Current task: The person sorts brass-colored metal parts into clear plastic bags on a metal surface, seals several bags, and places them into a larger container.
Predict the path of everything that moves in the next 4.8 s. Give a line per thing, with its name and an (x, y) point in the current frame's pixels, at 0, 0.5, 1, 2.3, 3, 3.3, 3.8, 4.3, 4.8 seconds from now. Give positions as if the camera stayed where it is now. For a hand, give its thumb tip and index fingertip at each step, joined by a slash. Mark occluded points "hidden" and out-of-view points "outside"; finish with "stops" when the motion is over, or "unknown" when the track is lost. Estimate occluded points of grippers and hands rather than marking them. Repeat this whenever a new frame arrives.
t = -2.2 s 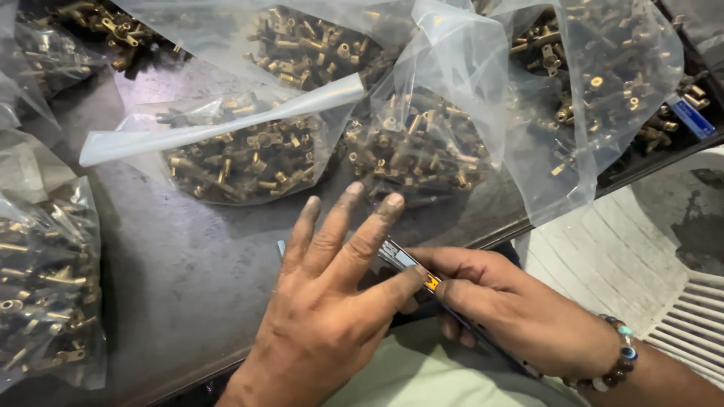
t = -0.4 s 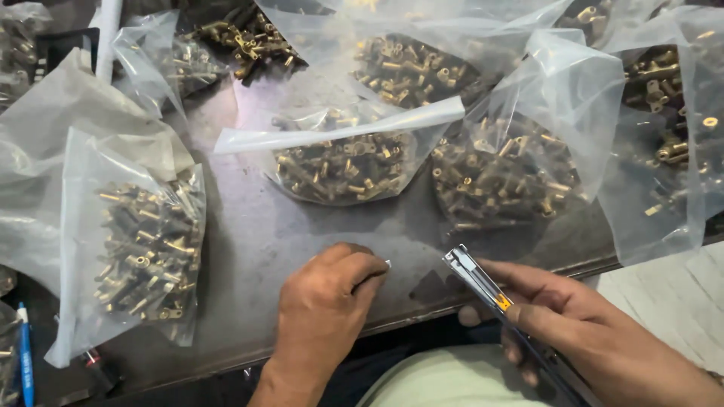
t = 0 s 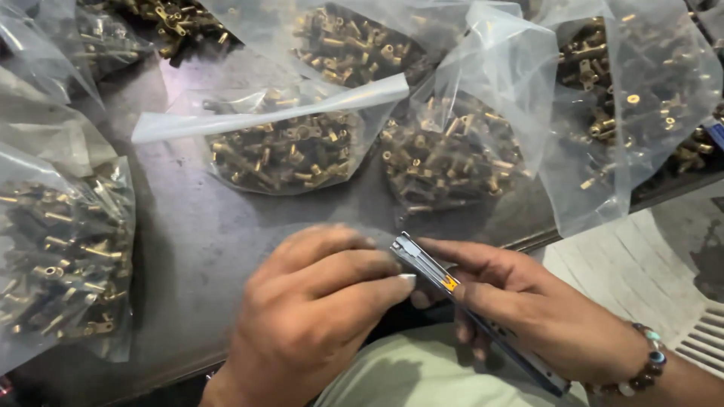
blue stapler: (462, 294) (471, 301) (466, 290) (251, 245) (305, 276) (281, 281) (217, 221) (292, 197) (323, 176)
clear bag of brass parts: (283, 141) (283, 141) (283, 141) (283, 141) (277, 164) (278, 162) (278, 172) (301, 160) (345, 160)
left hand: (386, 295)/(400, 276) (429, 291)/(449, 276) (410, 272)/(432, 246) (248, 261)/(271, 228) (337, 292)/(319, 244) (330, 303)/(269, 224) (252, 237)/(198, 163) (308, 227)/(287, 153) (321, 199)/(308, 145)
right hand: (450, 285)/(418, 250) (456, 290)/(412, 278) (460, 284)/(419, 260) (341, 168)/(328, 102) (314, 144)/(313, 130) (316, 129)/(321, 119) (307, 186)/(310, 170) (364, 162)/(360, 134) (374, 163)/(363, 139)

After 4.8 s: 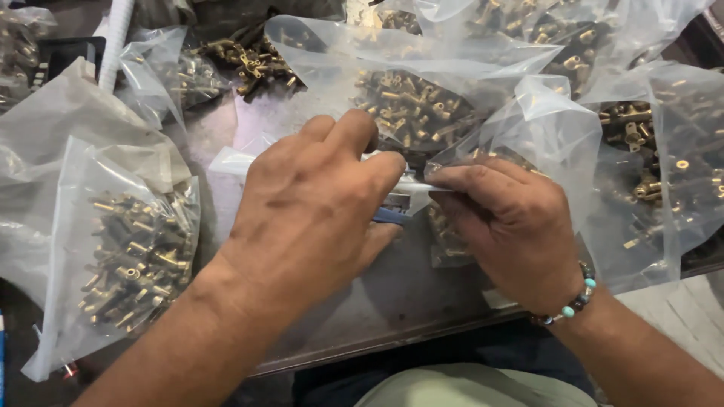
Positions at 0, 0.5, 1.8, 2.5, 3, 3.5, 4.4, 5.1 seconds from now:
blue stapler: (391, 206) (389, 200) (266, 311) (254, 328) (234, 353) stops
clear bag of brass parts: (407, 190) (392, 188) (173, 153) stops
clear bag of brass parts: (413, 104) (413, 104) (403, 108) (357, 193) (313, 265) (315, 276) (315, 307) (337, 279)
left hand: (387, 227)/(382, 177) (384, 219)/(370, 177) (279, 333)/(258, 269) (290, 294)/(297, 244) (278, 374)/(294, 341) (197, 310)/(177, 289) outside/(224, 377) (149, 382)/(108, 353)
right hand: (440, 197)/(434, 175) (441, 198)/(442, 169) (288, 198)/(263, 143) (351, 281)/(345, 274) (453, 333)/(451, 312) (401, 345)/(357, 313) (492, 341)/(486, 330) (526, 256)/(486, 240)

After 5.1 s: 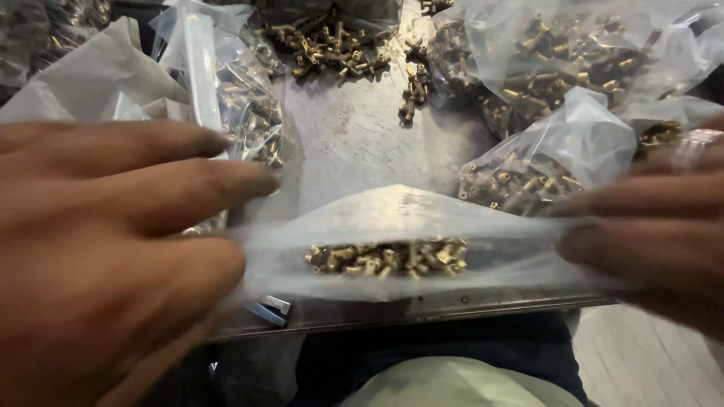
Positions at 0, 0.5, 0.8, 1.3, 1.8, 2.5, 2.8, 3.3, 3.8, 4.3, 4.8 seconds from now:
clear bag of brass parts: (387, 249) (405, 266) (414, 272) (402, 271) (415, 221) (407, 261) (412, 252) (411, 254) (415, 256) (418, 259) (419, 268)
left hand: (231, 301)/(198, 272) (291, 305)/(286, 274) (321, 321)/(325, 269) (278, 340)/(289, 313) (273, 193)/(297, 196) (283, 208)/(310, 210) (315, 179)/(305, 171) (335, 274)/(346, 207) (334, 264)/(345, 224) (321, 251)/(335, 223) (341, 266)/(331, 249)
right hand: (562, 257)/(525, 238) (546, 272)/(555, 243) (523, 309)/(509, 274) (563, 282)/(526, 269) (549, 256)/(547, 243) (536, 262)/(523, 248) (548, 224)/(562, 211) (517, 264)/(498, 222) (524, 273)/(517, 232) (544, 241)/(530, 209) (548, 260)/(546, 249)

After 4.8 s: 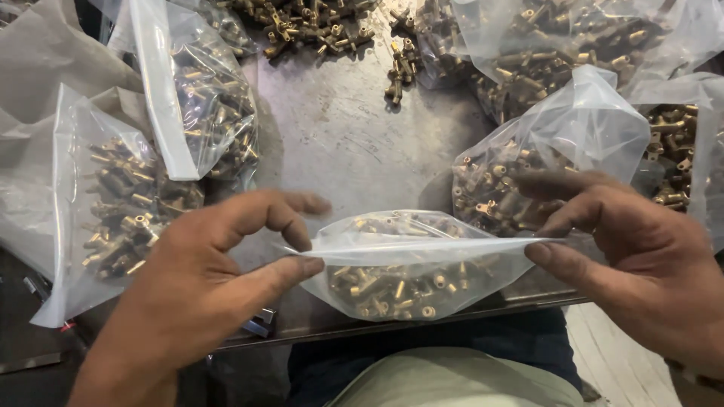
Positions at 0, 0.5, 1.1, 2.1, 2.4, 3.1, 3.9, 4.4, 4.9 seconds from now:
blue stapler: (259, 322) (259, 322) (259, 322) (259, 322) (259, 322) hidden hidden (335, 312) hidden
clear bag of brass parts: (402, 269) (396, 270) (413, 273) (388, 252) (399, 250) (430, 221) (386, 265) (387, 265) (417, 284)
left hand: (314, 270)/(302, 252) (329, 270)/(342, 250) (367, 299)/(361, 244) (328, 300)/(343, 272) (218, 296)/(231, 240) (195, 225)/(199, 201) (337, 315)/(340, 270) (335, 325)/(334, 264) (385, 312)/(381, 303)
right hand: (542, 257)/(540, 244) (444, 256)/(451, 238) (454, 241)/(458, 226) (408, 299)/(411, 293) (417, 285)/(426, 284) (430, 266)/(447, 265) (404, 304)/(398, 289) (429, 302)/(428, 269) (472, 305)/(464, 272)

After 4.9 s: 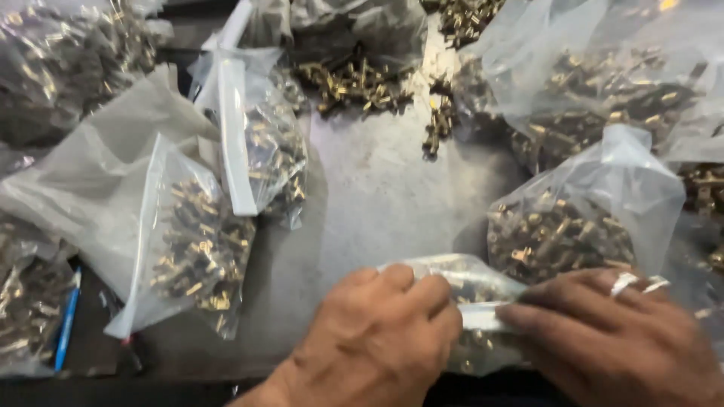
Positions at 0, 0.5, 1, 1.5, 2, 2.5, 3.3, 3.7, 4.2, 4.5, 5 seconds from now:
blue stapler: hidden hidden hidden hidden (384, 334) (326, 262) (346, 289) stops
clear bag of brass parts: (469, 311) (420, 277) (420, 274) (442, 291) (459, 290) (354, 148) (416, 142) stops
clear bag of brass parts: (571, 226) (571, 226) (571, 226) (571, 226) (571, 226) (571, 226) (632, 233) (608, 240) (612, 255) (597, 273) (578, 261)
left hand: (437, 336)/(433, 327) (488, 330)/(484, 318) (545, 332)/(532, 312) (501, 392)/(497, 374) (403, 361)/(398, 304) (340, 276)/(313, 231) (677, 217)/(635, 141) (623, 207)/(599, 203) (628, 359)/(596, 344) (701, 259)/(612, 218) (514, 205)/(489, 228)
right hand: (520, 337)/(512, 303) (550, 322)/(537, 291) (603, 321)/(593, 287) (543, 350)/(547, 276) (481, 348)/(495, 272) (369, 234)/(383, 180) (675, 240)/outside (651, 246)/(661, 236) outside/(710, 294) (666, 261)/(662, 243) outside

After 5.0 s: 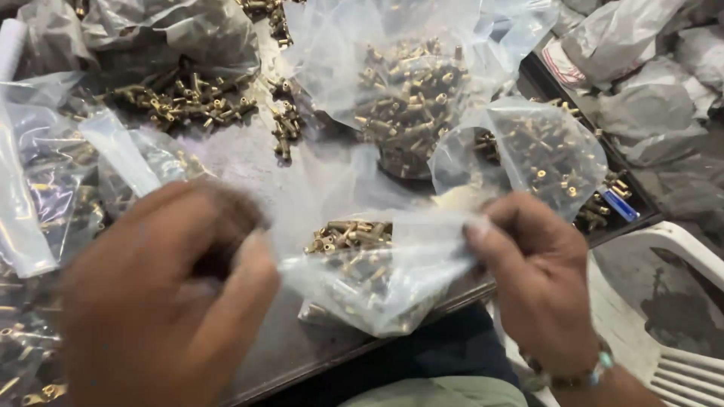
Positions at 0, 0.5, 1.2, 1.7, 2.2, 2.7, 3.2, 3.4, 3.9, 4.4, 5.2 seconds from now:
clear bag of brass parts: (364, 260) (352, 284) (350, 271) (369, 240) (341, 286) (310, 252) (413, 294) (340, 274) (330, 275) (308, 310) (315, 344)
left hand: (259, 236)/(247, 264) (283, 325)/(308, 279) (263, 316)/(264, 305) (254, 225)/(207, 215) (291, 366)/(289, 343) (184, 383)/(181, 339) (338, 349)/(355, 281) (249, 300)/(250, 261) (202, 319)/(172, 319) (172, 379)/(169, 356) outside/(229, 399)
right hand: (476, 229)/(473, 241) (463, 322)/(433, 296) (472, 281)/(437, 255) (532, 164)/(479, 151) (481, 357)/(475, 344) (502, 187)/(469, 186) (458, 260)/(408, 234) (483, 210)/(437, 194) (516, 237)/(489, 211) (481, 277)/(469, 239) (438, 334)/(412, 319)

